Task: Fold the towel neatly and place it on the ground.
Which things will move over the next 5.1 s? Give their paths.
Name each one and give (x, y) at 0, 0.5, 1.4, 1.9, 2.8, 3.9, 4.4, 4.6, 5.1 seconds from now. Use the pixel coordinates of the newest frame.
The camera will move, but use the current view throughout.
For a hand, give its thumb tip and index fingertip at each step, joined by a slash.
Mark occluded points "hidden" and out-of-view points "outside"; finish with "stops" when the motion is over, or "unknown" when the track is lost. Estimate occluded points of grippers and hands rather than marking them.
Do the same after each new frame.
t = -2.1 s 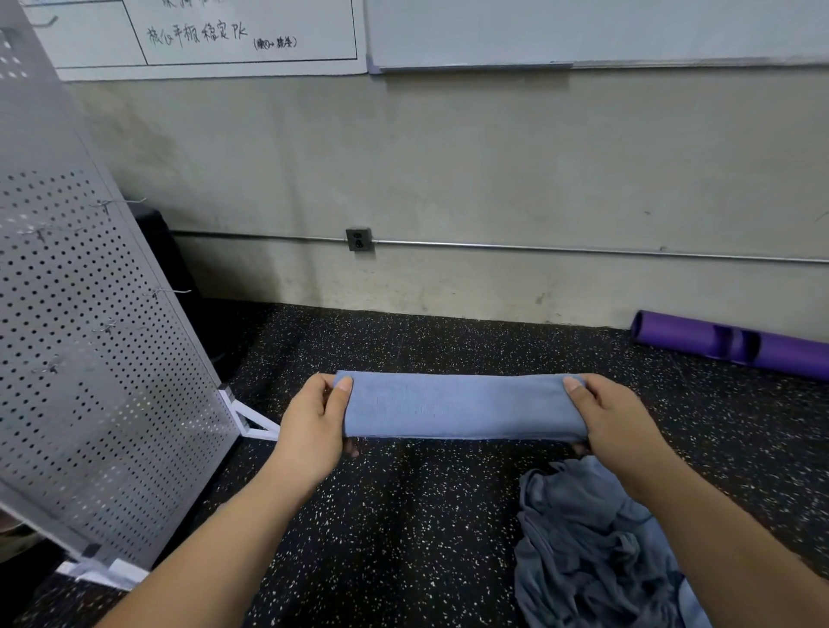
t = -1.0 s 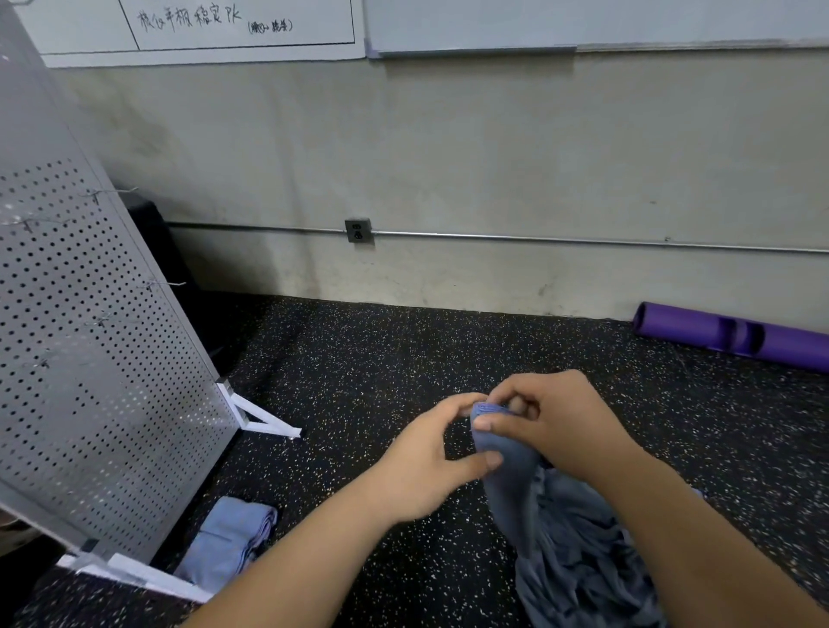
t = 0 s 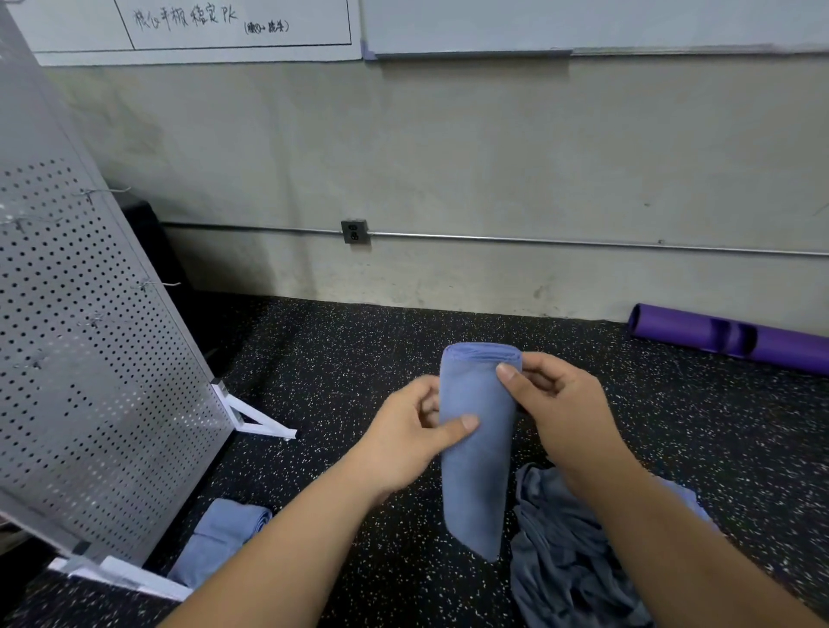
blue towel: (477, 447) (478, 438) (469, 445) (463, 434) (481, 424) (397, 409) (295, 480) (282, 501) (264, 498)
left hand: (467, 419)/(462, 396) (462, 402)/(457, 385) (451, 416)/(454, 370) (453, 426)/(450, 363) (464, 434)/(451, 368) (392, 436)/(378, 362) (271, 509)/(258, 440) (264, 524)/(241, 468) (251, 508)/(220, 485)
right hand: (504, 373)/(497, 364) (485, 394)/(511, 327) (480, 428)/(477, 370) (479, 427)/(482, 371) (507, 378)/(496, 377) (399, 431)/(400, 366) (284, 469)/(280, 434) (265, 502)/(263, 462) (263, 494)/(247, 472)

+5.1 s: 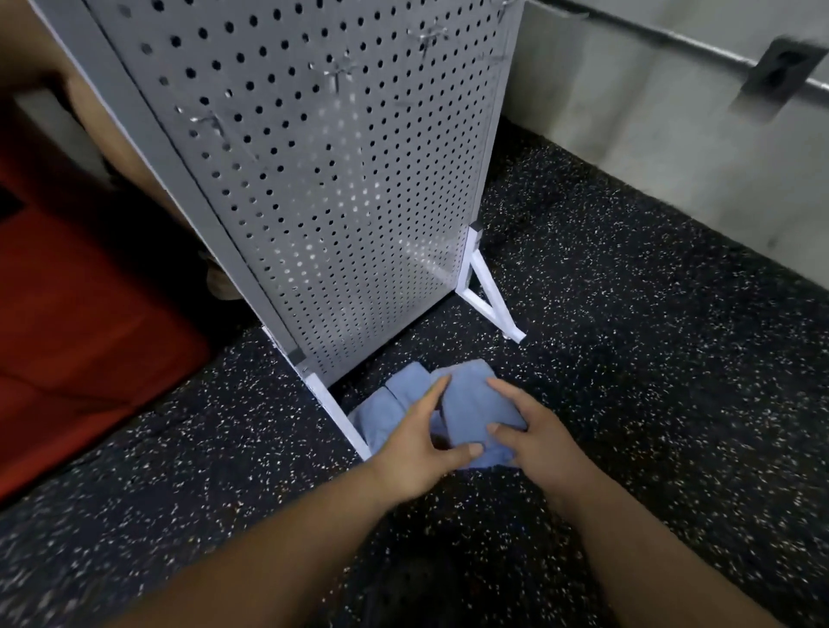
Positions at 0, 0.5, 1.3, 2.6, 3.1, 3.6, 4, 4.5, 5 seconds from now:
blue towel: (477, 412) (465, 379) (455, 379) (451, 369) stops
left hand: (488, 449)/(448, 377) (440, 434)/(427, 378) (443, 448)/(429, 389) outside outside outside outside outside unknown
right hand: (496, 426)/(487, 384) (483, 383)/(465, 350) (469, 391)/(461, 356) outside outside outside outside outside unknown

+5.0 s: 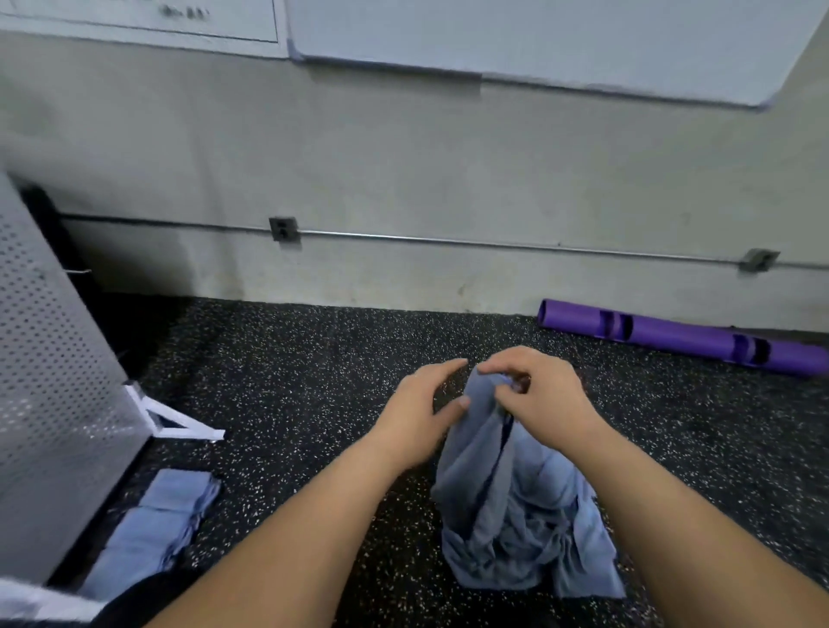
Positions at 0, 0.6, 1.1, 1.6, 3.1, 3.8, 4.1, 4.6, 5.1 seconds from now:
blue towel with printed logo: (482, 460) (415, 484) (386, 448) (407, 419) (423, 419) (441, 429) (434, 440) (401, 454) (417, 413)
left hand: (464, 398)/(461, 356) (423, 379)/(430, 357) (385, 383)/(379, 384) (370, 377)/(361, 377) (355, 368)/(359, 367) (431, 416)/(429, 395) (432, 411)/(422, 411) (408, 375)/(404, 392) (390, 378)/(398, 377)
right hand: (505, 393)/(480, 375) (472, 383)/(433, 370) (438, 418)/(436, 405) (455, 404)/(456, 400) (485, 361)/(482, 355) (452, 354)/(444, 344) (464, 348)/(459, 343) (402, 415)/(415, 378) (440, 374)/(437, 370)

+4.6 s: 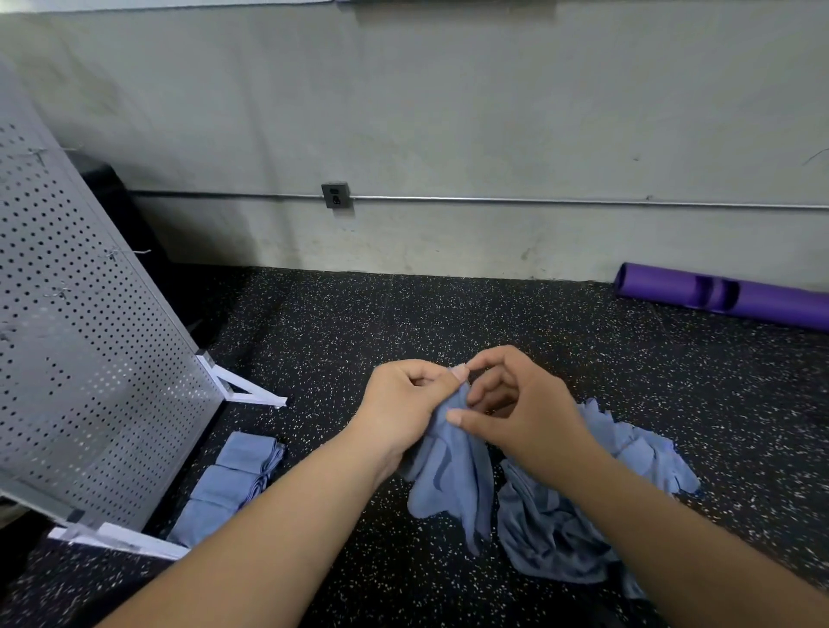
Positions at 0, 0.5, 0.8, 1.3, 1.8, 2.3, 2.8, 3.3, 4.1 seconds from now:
blue towel with printed logo: (453, 460) (472, 411) (483, 409) (457, 440) (447, 440) (471, 450) (465, 438) (471, 449) (519, 390)
left hand: (462, 370)/(458, 388) (442, 371)/(450, 371) (453, 383)/(461, 368) (462, 384)/(465, 366) (448, 376)/(447, 360) (466, 380)/(473, 380) (472, 381)/(471, 378) (472, 392)/(468, 382) (415, 384)/(413, 372)
right hand: (454, 418)/(470, 376) (500, 367)/(496, 362) (505, 353)/(493, 343) (479, 386)/(484, 368) (460, 399)/(457, 378) (491, 369)/(480, 362) (500, 371)/(492, 358) (501, 361)/(498, 355) (619, 294)/(619, 296)

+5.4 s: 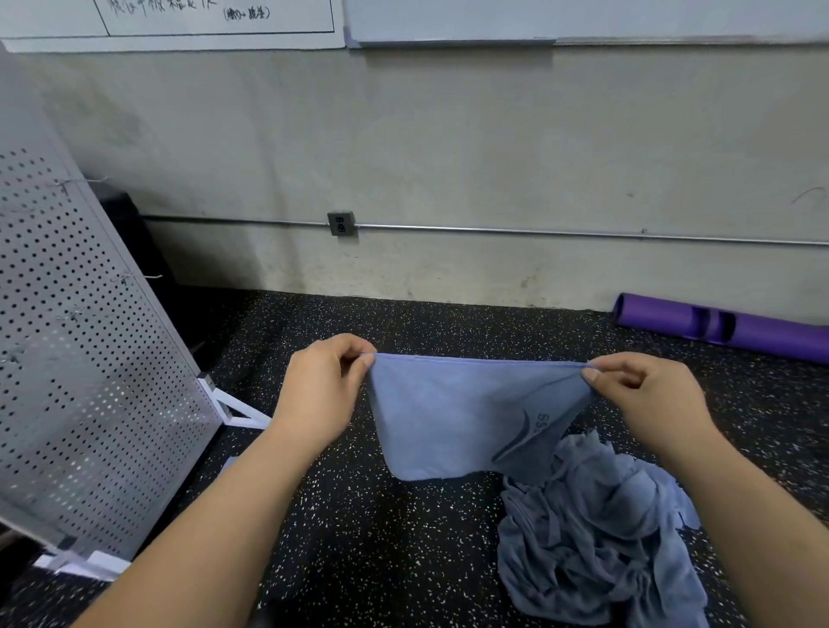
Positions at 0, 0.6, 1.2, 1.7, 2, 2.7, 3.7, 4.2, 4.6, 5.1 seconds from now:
blue towel with printed logo: (473, 414) (464, 413) (469, 411) (459, 415) (484, 415) (478, 434) (460, 464) (461, 445) (469, 462) (488, 441)
left hand: (367, 356)/(374, 357) (356, 339)/(359, 325) (358, 339)/(362, 339) (348, 337)/(352, 331) (351, 338)/(351, 345) (375, 356)/(381, 371) (459, 409)/(460, 406) (453, 407)/(468, 406) (451, 412)/(472, 403) (437, 409)/(435, 407)
right hand: (586, 372)/(588, 370) (591, 360)/(586, 357) (581, 378)/(584, 374) (584, 360)/(585, 360) (588, 353)/(586, 352) (562, 361)/(562, 370) (475, 417)/(478, 409) (465, 425)/(476, 404) (485, 413)/(490, 401) (522, 387)/(515, 371)

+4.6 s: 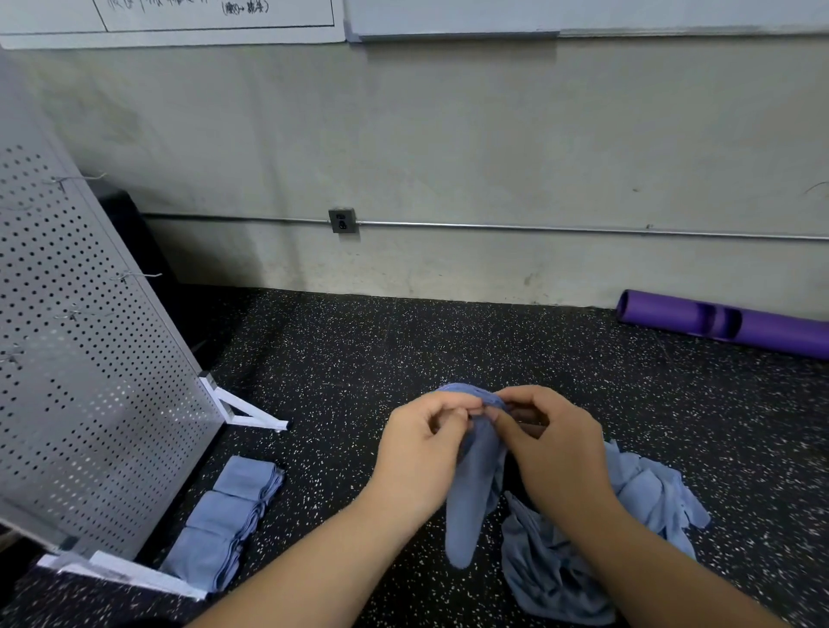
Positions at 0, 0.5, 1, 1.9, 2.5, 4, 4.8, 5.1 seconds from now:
blue towel with printed logo: (474, 464) (494, 442) (474, 449) (476, 446) (469, 457) (462, 420) (455, 494) (456, 439)
left hand: (456, 412)/(477, 404) (441, 409)/(438, 407) (433, 392)/(427, 391) (437, 390)/(429, 392) (436, 392)/(429, 397) (411, 361)/(417, 353) (475, 418)/(476, 411) (428, 376)/(432, 365)
right hand: (491, 414)/(495, 401) (528, 387)/(521, 370) (534, 392)/(524, 378) (526, 399)/(520, 393) (531, 393)/(522, 390) (531, 377)/(529, 362) (481, 440)/(482, 409) (478, 447)/(481, 400)

